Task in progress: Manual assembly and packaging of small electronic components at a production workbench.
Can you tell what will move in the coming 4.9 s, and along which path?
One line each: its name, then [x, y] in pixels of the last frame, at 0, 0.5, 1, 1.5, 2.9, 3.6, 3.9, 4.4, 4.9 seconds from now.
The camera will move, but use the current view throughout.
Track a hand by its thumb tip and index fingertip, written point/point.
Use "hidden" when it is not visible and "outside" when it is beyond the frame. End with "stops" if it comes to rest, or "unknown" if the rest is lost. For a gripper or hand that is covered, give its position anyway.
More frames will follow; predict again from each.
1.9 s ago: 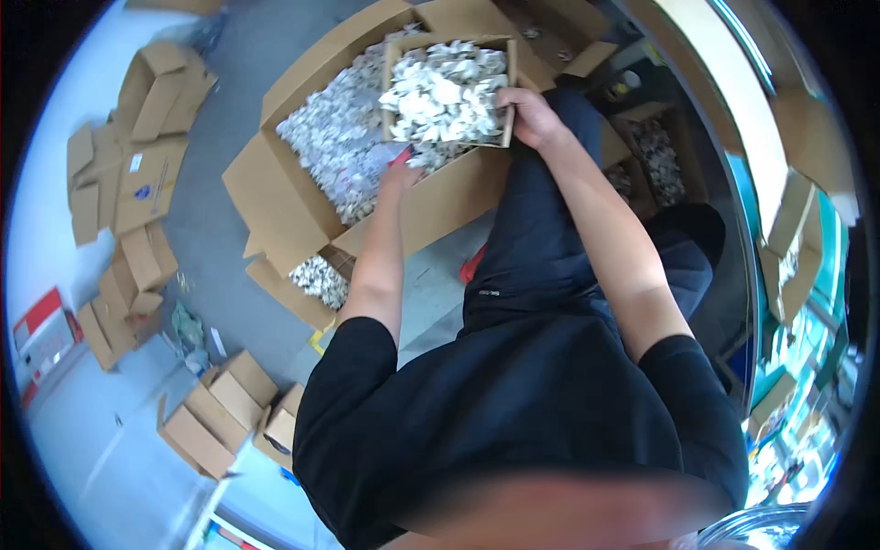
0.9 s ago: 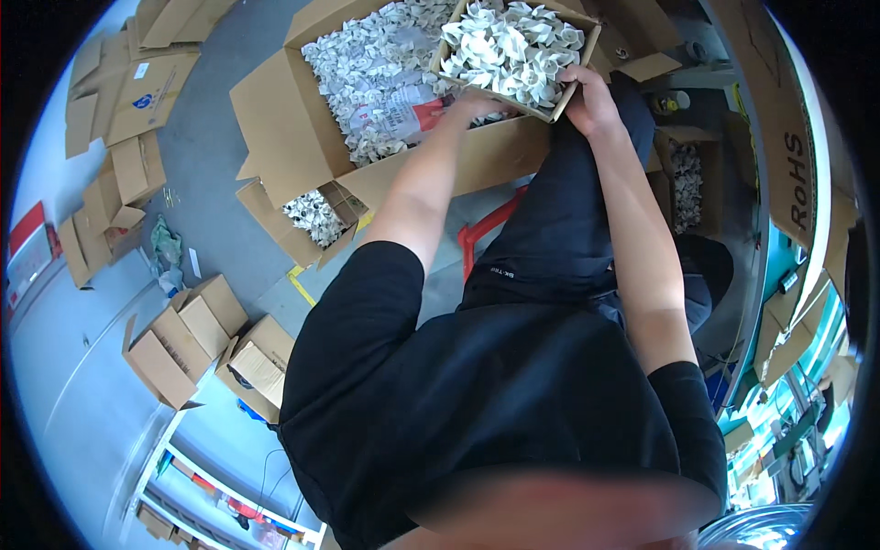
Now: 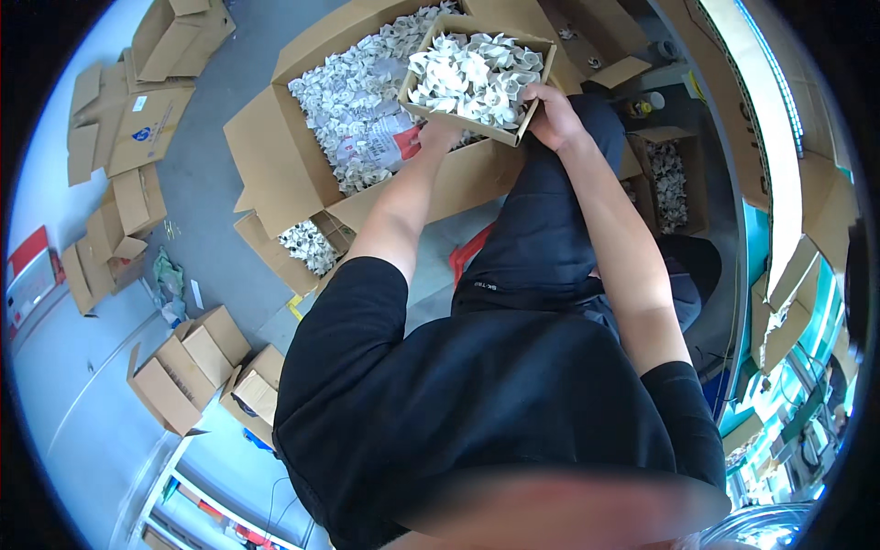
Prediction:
small cardboard box full of white plastic impellers: [477, 78] [458, 85] [458, 84] [431, 92] [587, 233] [696, 471] [719, 456] [742, 423] [743, 420]
left hand: [465, 120]/[447, 103] [464, 121]/[448, 102] [394, 112]/[390, 114] [418, 60]/[407, 30] [367, 120]/[373, 116] [611, 195]/[618, 182] [649, 240]/[657, 231] [669, 276]/[687, 261] [745, 263]/[757, 259]
right hand: [517, 92]/[513, 86] [506, 96]/[498, 82] [504, 93]/[499, 77] [470, 99]/[459, 81] [626, 266]/[620, 200] [675, 475]/[689, 449] [696, 462]/[705, 450] [723, 443]/[723, 420] [722, 432]/[712, 413]

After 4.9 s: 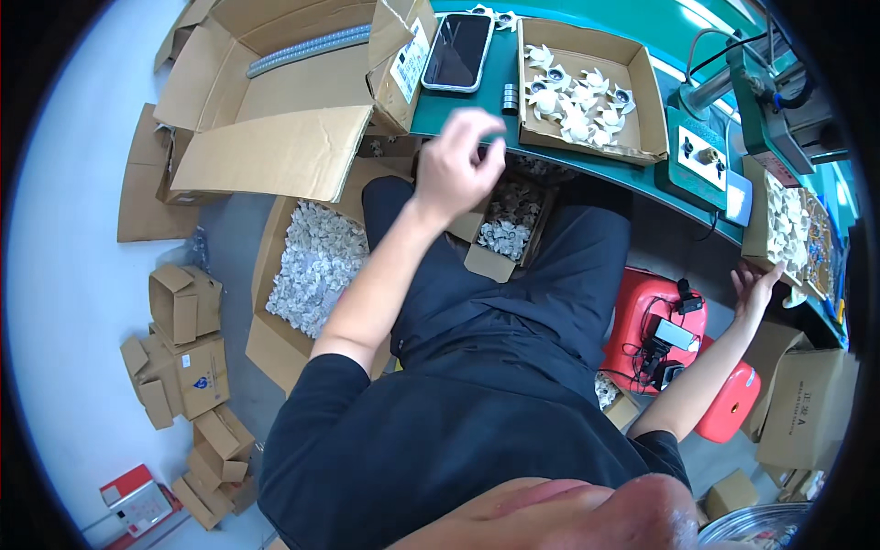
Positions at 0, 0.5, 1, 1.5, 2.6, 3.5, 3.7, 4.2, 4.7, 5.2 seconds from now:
blue earbud charging case: hidden hidden hidden hidden hidden hidden hidden hidden [661, 369] [531, 274]
white wireless earbud: hidden hidden hidden hidden hidden [452, 277] [521, 267] [512, 278] [502, 274] [508, 264]
left hand: [501, 144]/[499, 128] [569, 332]/[579, 313] [534, 306]/[535, 288] [510, 280]/[511, 274] [410, 313]/[405, 313] [449, 283]/[467, 289] [514, 261]/[528, 267] [508, 276]/[523, 277] [492, 263]/[514, 265] [510, 269]/[517, 262]
right hand: [782, 263]/[765, 261] [620, 323]/[617, 326] [584, 333]/[580, 324] [527, 292]/[523, 284] [543, 316]/[537, 306] [545, 338]/[543, 312] [548, 341]/[544, 315] [612, 383]/[604, 358] [675, 375]/[662, 345] [543, 268]/[526, 246]

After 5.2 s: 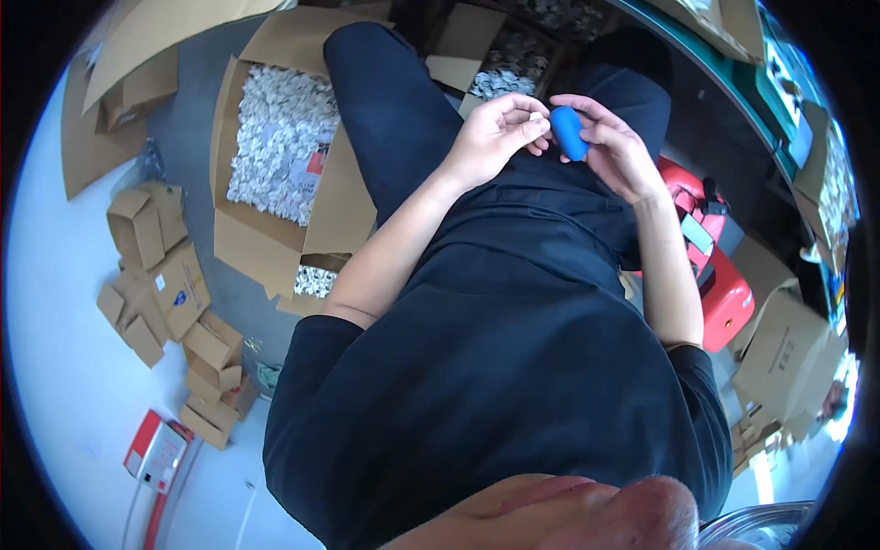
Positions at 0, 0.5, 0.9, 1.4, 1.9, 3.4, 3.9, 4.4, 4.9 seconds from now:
blue earbud charging case: [568, 133] [531, 112] [528, 108] [520, 117] [525, 118] [509, 103] [499, 106] stops
white wireless earbud: [536, 117] [500, 98] [474, 92] [492, 103] [498, 108] [482, 98] stops
left hand: [541, 123]/[547, 117] [505, 104]/[507, 89] [482, 96]/[488, 81] [498, 111]/[501, 92] [504, 116]/[502, 96] [493, 109]/[490, 88] [467, 89]/[473, 76] [480, 106]/[483, 94] [480, 101]/[478, 94]
right hand: [585, 130]/[560, 99] [537, 115]/[537, 86] [532, 115]/[523, 83] [526, 125]/[515, 87] [531, 123]/[522, 90] [516, 110]/[510, 71] [499, 120]/[505, 77] [503, 117]/[511, 77] [498, 124]/[505, 81]

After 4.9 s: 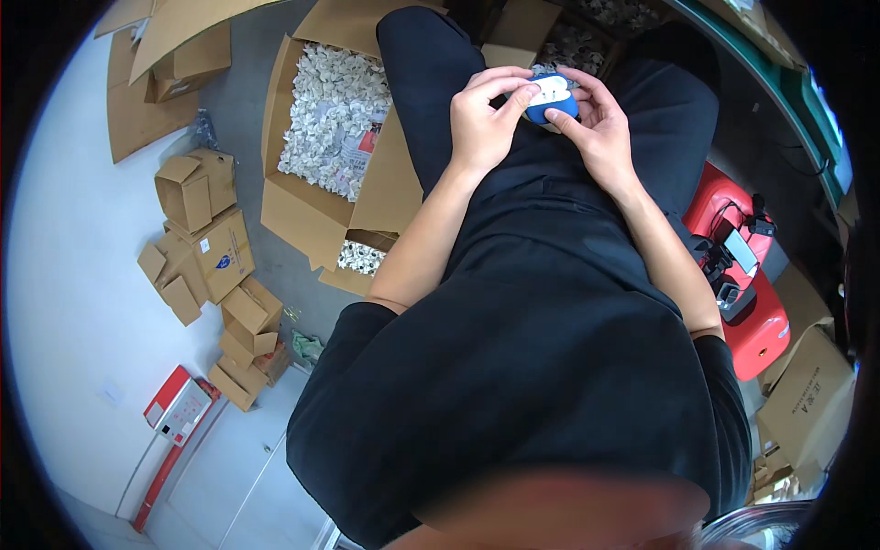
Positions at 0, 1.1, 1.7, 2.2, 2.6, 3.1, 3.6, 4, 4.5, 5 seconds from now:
blue earbud charging case: [550, 100] [543, 93] [537, 87] [547, 78] [555, 76] [562, 82] [549, 75] [550, 60] [560, 57] [549, 52]
left hand: [532, 90]/[531, 83] [529, 99]/[527, 90] [513, 70]/[509, 81] [413, 68]/[381, 56] [486, 74]/[483, 58] [552, 87]/[554, 70] [536, 79]/[545, 65] [538, 68]/[548, 55] [546, 64]/[552, 63] [545, 56]/[552, 62]
right hand: [550, 115]/[558, 72] [543, 111]/[543, 66] [542, 102]/[541, 58] [550, 91]/[551, 47] [563, 82]/[568, 55] [570, 96]/[583, 75] [569, 69]/[560, 67] [568, 46]/[560, 50] [571, 47]/[571, 42] [557, 48]/[563, 41]

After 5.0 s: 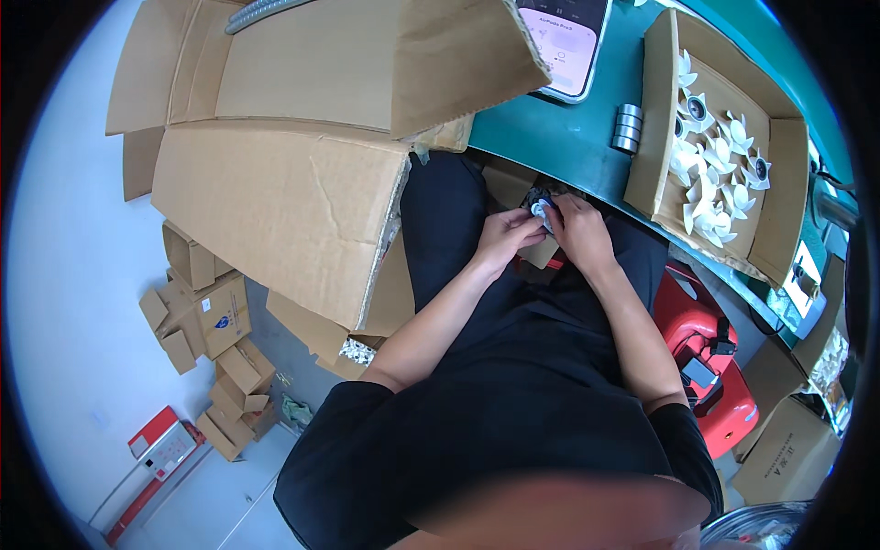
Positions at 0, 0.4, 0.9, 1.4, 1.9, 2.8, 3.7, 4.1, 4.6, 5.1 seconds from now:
left hand: [538, 218]/[543, 218] [539, 217]/[543, 216] [539, 212]/[543, 212] [535, 206]/[514, 164] [570, 148]/[517, 71] [525, 219]/[509, 201] [529, 201]/[533, 196] [537, 207]/[530, 191] [584, 119]/[564, 63] [594, 93]/[569, 38]
right hand: [549, 210]/[556, 201] [549, 207]/[557, 203] [549, 206]/[553, 199] [548, 194]/[551, 183] [549, 191]/[552, 172] [544, 191]/[549, 180] [540, 192]/[543, 188] [541, 196]/[541, 190] [553, 185]/[553, 189] [562, 187]/[559, 183]

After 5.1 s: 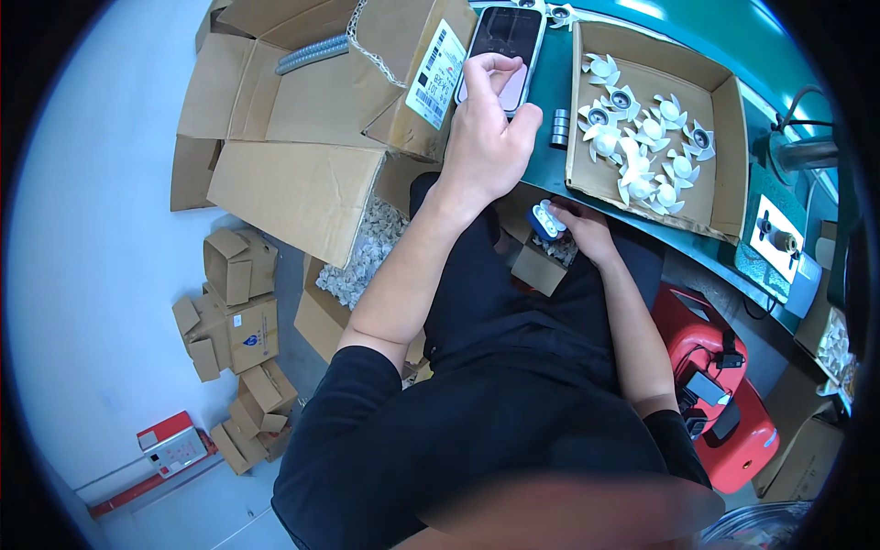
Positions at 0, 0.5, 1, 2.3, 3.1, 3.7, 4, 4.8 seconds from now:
blue earbud charging case: [547, 221] [548, 221] [566, 219] [545, 243] [541, 243] [546, 244] [544, 244] [625, 276]
left hand: [530, 107]/[507, 69] [520, 97]/[496, 55] [516, 194]/[518, 187] [542, 258]/[550, 245] [545, 257]/[549, 247] [541, 258]/[550, 246] [544, 257]/[551, 247] [594, 303]/[610, 281]
right hand: [551, 207]/[551, 206] [554, 207]/[551, 209] [578, 209]/[569, 206] [564, 234]/[553, 232] [550, 244]/[553, 233] [565, 232]/[555, 231] [560, 238]/[557, 231] [607, 279]/[626, 261]

